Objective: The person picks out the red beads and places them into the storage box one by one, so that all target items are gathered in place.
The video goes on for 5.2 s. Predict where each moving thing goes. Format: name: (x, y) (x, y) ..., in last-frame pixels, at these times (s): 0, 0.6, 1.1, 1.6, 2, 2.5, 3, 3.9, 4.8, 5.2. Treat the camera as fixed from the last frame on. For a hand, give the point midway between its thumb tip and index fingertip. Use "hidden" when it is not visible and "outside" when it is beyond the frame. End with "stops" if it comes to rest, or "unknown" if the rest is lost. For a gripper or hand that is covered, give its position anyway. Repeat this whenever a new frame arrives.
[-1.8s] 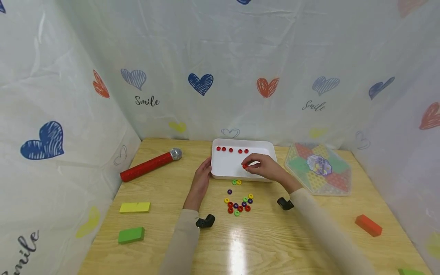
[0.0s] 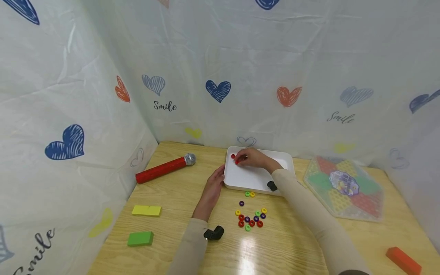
red bead: (241, 217) (241, 217) (241, 217) (241, 217) (240, 220) (239, 221) (243, 210) (259, 162) (246, 159) (246, 162)
right hand: (235, 164) (246, 160) (251, 189) (241, 216) (237, 221) (235, 224) (240, 213) (256, 164) (244, 160) (243, 163)

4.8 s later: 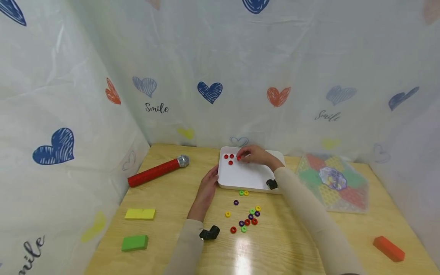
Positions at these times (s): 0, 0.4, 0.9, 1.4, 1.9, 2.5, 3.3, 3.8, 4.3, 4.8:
red bead: (254, 222) (254, 222) (254, 222) (254, 222) (254, 222) (254, 222) (256, 225) (255, 227) (259, 213) (262, 183)
right hand: (237, 160) (236, 162) (235, 164) (239, 161) (248, 171) (252, 206) (253, 230) (251, 232) (256, 217) (259, 187)

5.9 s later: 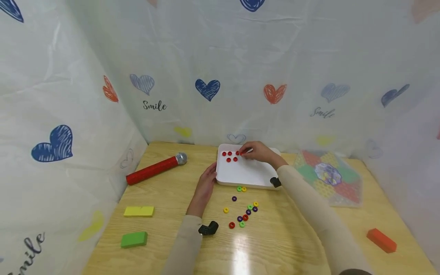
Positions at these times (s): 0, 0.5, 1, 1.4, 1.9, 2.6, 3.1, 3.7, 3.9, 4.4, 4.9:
red bead: (245, 218) (245, 218) (245, 218) (245, 218) (245, 218) (245, 218) (245, 218) (246, 219) (246, 220) (250, 206) (253, 175)
right hand: (239, 156) (238, 156) (237, 159) (238, 159) (242, 161) (240, 195) (244, 216) (244, 223) (243, 224) (247, 209) (252, 177)

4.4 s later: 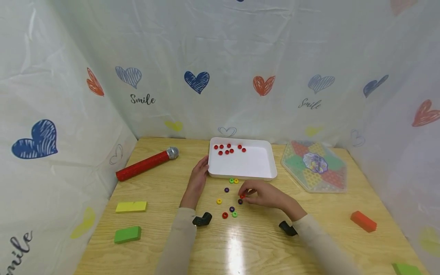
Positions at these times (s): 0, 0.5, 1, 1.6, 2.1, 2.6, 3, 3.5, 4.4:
red bead: (242, 196) (245, 166) (240, 147) (237, 144) (236, 147) (236, 151) stops
right hand: (240, 200) (243, 169) (239, 150) (235, 146) (234, 149) (233, 153) (235, 152) (235, 153) (222, 210)

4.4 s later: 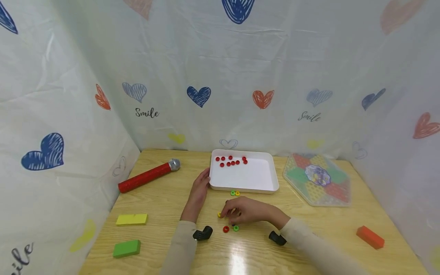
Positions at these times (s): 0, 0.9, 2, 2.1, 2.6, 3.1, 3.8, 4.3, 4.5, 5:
red bead: (225, 229) (225, 230) (237, 196) (240, 191) (246, 171) (244, 160) (241, 160) stops
right hand: (223, 222) (220, 235) (234, 201) (237, 195) (244, 175) (241, 162) (239, 163) stops

